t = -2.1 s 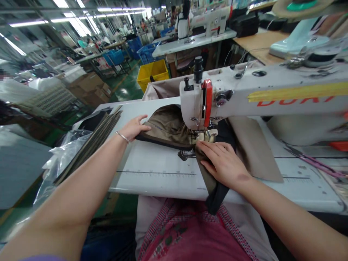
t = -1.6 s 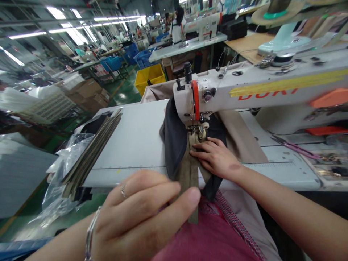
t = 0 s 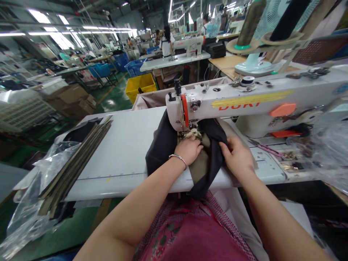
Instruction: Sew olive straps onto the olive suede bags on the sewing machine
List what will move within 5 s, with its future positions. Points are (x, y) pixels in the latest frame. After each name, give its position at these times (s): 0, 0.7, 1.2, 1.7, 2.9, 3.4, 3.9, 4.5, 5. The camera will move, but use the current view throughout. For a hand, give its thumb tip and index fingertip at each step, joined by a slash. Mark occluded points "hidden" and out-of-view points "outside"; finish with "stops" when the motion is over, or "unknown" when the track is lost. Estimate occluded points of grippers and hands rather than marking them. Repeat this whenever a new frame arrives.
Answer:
olive and black suede bag: (193, 152) (183, 146) (185, 150) (192, 155) (195, 156) (196, 153) (198, 154) (197, 152) (194, 155)
left hand: (202, 148)/(199, 147) (201, 149)/(203, 148) (201, 149)/(204, 144) (211, 148)/(209, 143) (186, 196)/(189, 195) (178, 182)/(184, 161) (178, 154)/(181, 152) (179, 153)/(183, 156) (184, 191)/(192, 169)
right hand: (224, 143)/(228, 144) (201, 129)/(208, 127) (209, 123)/(212, 122) unknown

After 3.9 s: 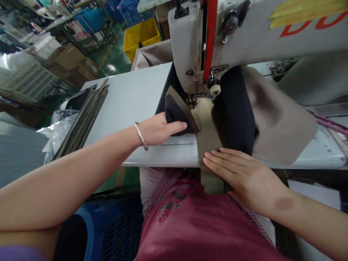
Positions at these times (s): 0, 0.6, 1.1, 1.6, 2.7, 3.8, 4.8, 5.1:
olive and black suede bag: (215, 127) (213, 124) (208, 128) (207, 126) (206, 120) (205, 118) (199, 107) (197, 104)
left hand: (186, 125)/(190, 124) (188, 125)/(193, 129) (192, 169)/(203, 145) (193, 165)/(201, 138) (194, 153)/(200, 151) (195, 160)/(203, 151) (195, 134)/(202, 128) (195, 126)/(201, 120)
right hand: (231, 180)/(205, 163) (225, 178)/(202, 163) (221, 178)/(203, 166) (216, 174)/(202, 163) (215, 163)/(205, 157) (210, 166)/(208, 168) (205, 141)/(209, 144) (204, 131)/(207, 135)

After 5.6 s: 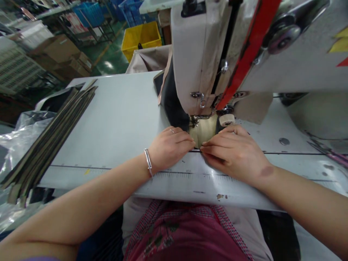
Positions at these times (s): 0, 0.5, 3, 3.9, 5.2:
olive and black suede bag: (193, 122) (194, 123) (149, 81) (142, 132) (152, 157)
left hand: (193, 147)/(196, 145) (195, 149)/(197, 148) (163, 122)/(162, 123) (166, 163)/(156, 141) (171, 159)/(177, 141)
right hand: (205, 153)/(203, 153) (206, 156)/(202, 154) (206, 140)/(198, 132) (202, 162)/(188, 153) outside

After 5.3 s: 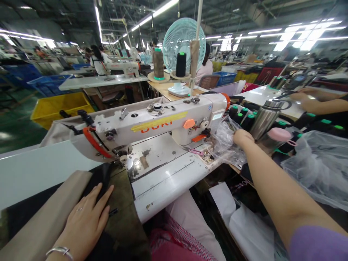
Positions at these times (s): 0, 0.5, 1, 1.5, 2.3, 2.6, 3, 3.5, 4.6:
olive and black suede bag: (82, 217) (81, 220) (78, 224) (58, 247) (84, 237) (78, 235) (83, 231) (82, 229) (80, 230)
short olive strap: hidden (233, 129) (230, 119) (144, 199) (120, 174) (105, 177) (105, 177) (104, 177) (104, 174)
left hand: (108, 206)/(112, 187) (108, 206)/(112, 186) (111, 209)/(113, 191) (141, 187)/(147, 190) (121, 175)/(124, 173) (120, 173)/(123, 172) (118, 172)/(123, 170) (118, 173)/(124, 171) (118, 170)/(124, 169)

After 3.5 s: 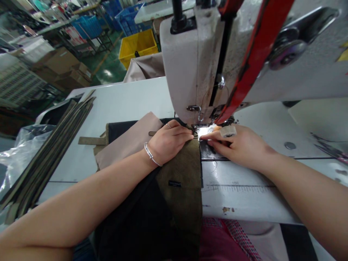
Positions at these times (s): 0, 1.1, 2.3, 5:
olive and black suede bag: (152, 188) (150, 186) (148, 177) hidden
short olive strap: (172, 135) (171, 131) (170, 128) hidden
left hand: (189, 138)/(196, 138) (188, 133)/(194, 135) (159, 229)/(160, 193) outside
right hand: (211, 142)/(206, 140) (210, 144)/(199, 138) (209, 142)/(201, 137) unknown

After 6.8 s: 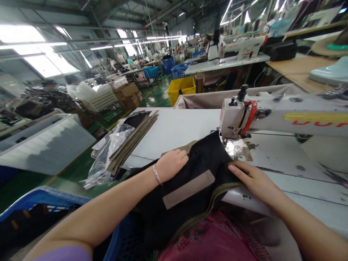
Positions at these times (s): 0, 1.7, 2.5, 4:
olive and black suede bag: (188, 185) (266, 225) (241, 221) (239, 207)
left hand: (183, 162)/(185, 162) (251, 191)/(265, 179) (211, 171)/(211, 159) (225, 177)/(232, 163)

